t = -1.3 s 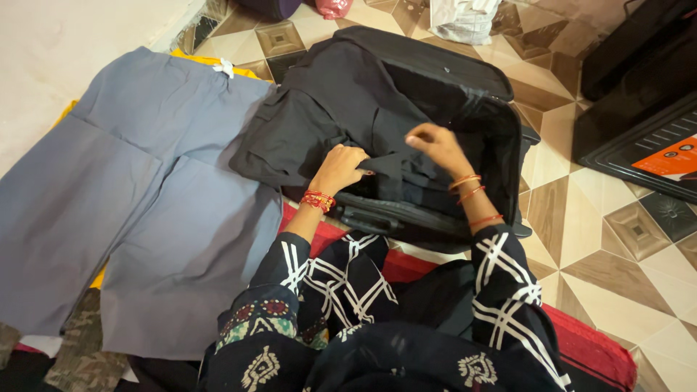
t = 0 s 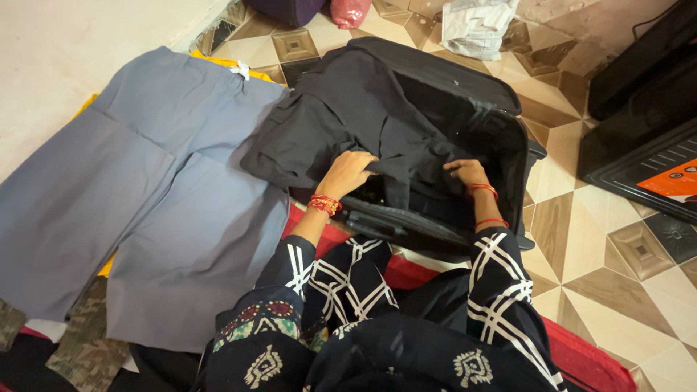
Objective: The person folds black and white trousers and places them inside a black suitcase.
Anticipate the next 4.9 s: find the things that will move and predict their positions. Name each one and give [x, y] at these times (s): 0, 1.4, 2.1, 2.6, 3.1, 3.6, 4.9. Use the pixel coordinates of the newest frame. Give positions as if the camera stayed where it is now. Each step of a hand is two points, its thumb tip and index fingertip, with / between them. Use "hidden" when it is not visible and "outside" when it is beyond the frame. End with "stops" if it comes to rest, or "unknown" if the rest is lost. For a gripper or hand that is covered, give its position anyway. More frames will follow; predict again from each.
black trousers: [354, 122] [391, 108] [330, 166] [325, 158] [317, 148] [315, 157] [287, 203]
left hand: [371, 172]/[375, 161] [339, 130]/[342, 114] [283, 261]/[292, 253] [259, 205]/[259, 192] [273, 188]/[266, 176] [271, 188]/[273, 190] [186, 235]/[179, 224]
right hand: [452, 174]/[444, 164] [540, 146]/[542, 119] [451, 247]/[439, 231] [378, 158]/[378, 146] [367, 146]/[376, 132] [368, 152]/[370, 155] [367, 170]/[357, 157]

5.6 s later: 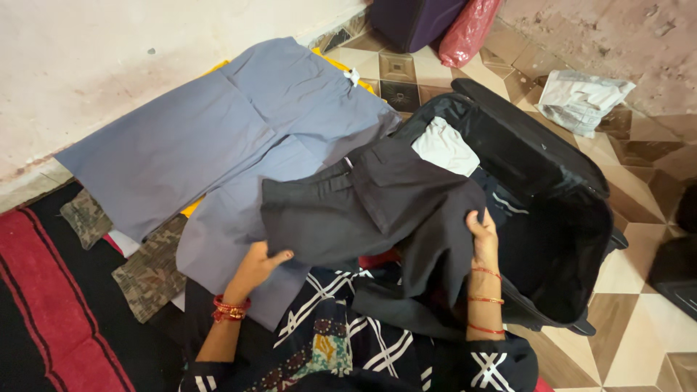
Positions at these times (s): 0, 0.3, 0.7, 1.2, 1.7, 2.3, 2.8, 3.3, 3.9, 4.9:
black trousers: [376, 212] [362, 215] [351, 214] [302, 220] [330, 53] [307, 110] [297, 106] stops
left hand: [289, 252]/[288, 244] [268, 227]/[258, 208] [257, 217]/[233, 190] [140, 193]/[105, 152] unknown
right hand: [469, 211]/[467, 195] [438, 233]/[457, 192] [439, 234]/[452, 194] [452, 239]/[448, 195] [397, 159]/[424, 125] [344, 205]/[351, 188] [344, 241]/[344, 218] [296, 233]/[291, 212] [289, 238]/[284, 224] [226, 189]/[210, 168]

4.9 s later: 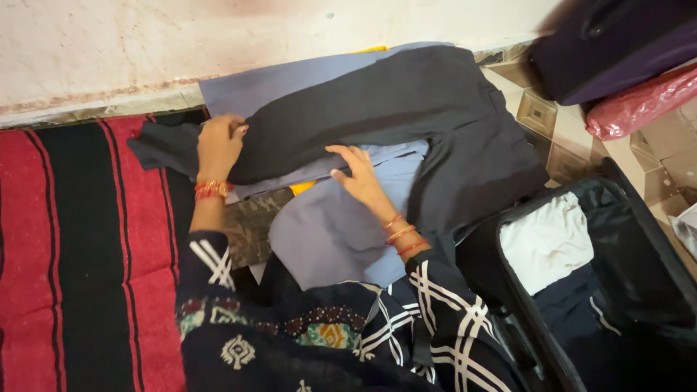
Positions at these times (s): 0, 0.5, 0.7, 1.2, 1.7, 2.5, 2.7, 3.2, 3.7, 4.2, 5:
black trousers: [430, 125] [433, 125] [433, 128] [429, 132] [429, 132] [428, 130] [428, 130] [425, 134] [436, 141] [445, 156] [445, 156]
left hand: [245, 128]/[240, 121] [265, 89]/[265, 89] [279, 29]/[274, 32] [272, 11]/[247, 17] [264, 41]/[268, 40] unknown
right hand: [334, 174]/[331, 149] [303, 171]/[294, 144] [332, 145]/[336, 110] [305, 175]/[318, 114] [289, 203]/[290, 161] [307, 168]/[314, 132] [271, 214]/[265, 178] [272, 275]/[255, 246] outside outside [414, 296]/[410, 288]

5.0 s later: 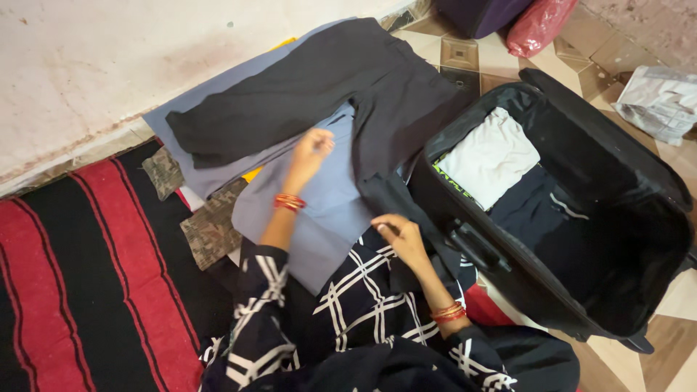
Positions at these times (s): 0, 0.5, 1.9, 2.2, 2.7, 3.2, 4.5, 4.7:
black trousers: [354, 93] [352, 88] [345, 98] [342, 97] [339, 99] [335, 100] [345, 100] [332, 96]
left hand: [327, 145]/[329, 139] [355, 180]/[354, 166] [311, 172]/[308, 139] [312, 177]/[313, 140] [311, 180]/[316, 150] [301, 167]/[302, 155] unknown
right hand: [380, 229]/[375, 223] [383, 245]/[375, 223] [364, 233]/[359, 214] [358, 209]/[344, 198] [356, 196]/[336, 192] [356, 241]/[356, 213] [380, 160]/[416, 102] [338, 205]/[340, 167]

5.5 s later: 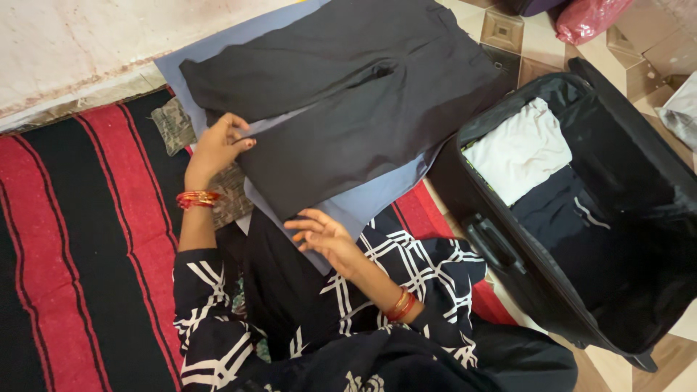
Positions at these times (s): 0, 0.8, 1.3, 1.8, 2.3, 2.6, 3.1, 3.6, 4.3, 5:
left hand: [250, 143]/[243, 131] [252, 157]/[234, 142] [306, 171]/[301, 151] [219, 110]/[201, 110] [208, 130]/[200, 136] [207, 115]/[187, 108] [208, 111]/[179, 73] [266, 126]/[245, 97] [283, 154]/[282, 138] [387, 107]/[406, 76]
right hand: [309, 233]/[304, 211] [335, 216]/[338, 189] [335, 202]/[330, 177] [344, 213]/[337, 182] [346, 214]/[337, 182] [345, 216]/[337, 184] [345, 217]/[336, 184] [329, 210]/[324, 179] [338, 218]/[332, 189] [407, 178]/[411, 149]

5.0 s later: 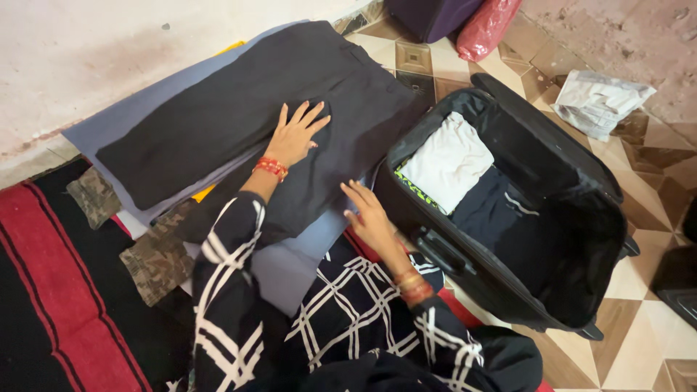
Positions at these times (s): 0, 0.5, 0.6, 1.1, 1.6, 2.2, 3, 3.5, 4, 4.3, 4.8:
black trousers: [300, 125] [300, 125] [300, 125] [300, 131] [303, 132] [294, 135] [289, 139] [292, 134] stops
left hand: [314, 147]/[326, 117] [307, 149]/[296, 117] [307, 147]/[296, 119] [300, 134]/[293, 99] [345, 172]/[353, 142] [278, 118]/[264, 87] [221, 128]/[192, 110] [267, 122]/[245, 92] [316, 150]/[312, 113] [318, 152]/[302, 112] [318, 150]/[306, 118]
right hand: [346, 215]/[344, 187] [337, 211]/[341, 186] [345, 186]/[345, 172] [409, 110]/[410, 87] [422, 106]/[427, 95] [403, 112]/[402, 104] [404, 112]/[403, 107] [398, 110]/[396, 103] [397, 122]/[401, 121] [398, 119]/[403, 121] [377, 151]/[389, 144]

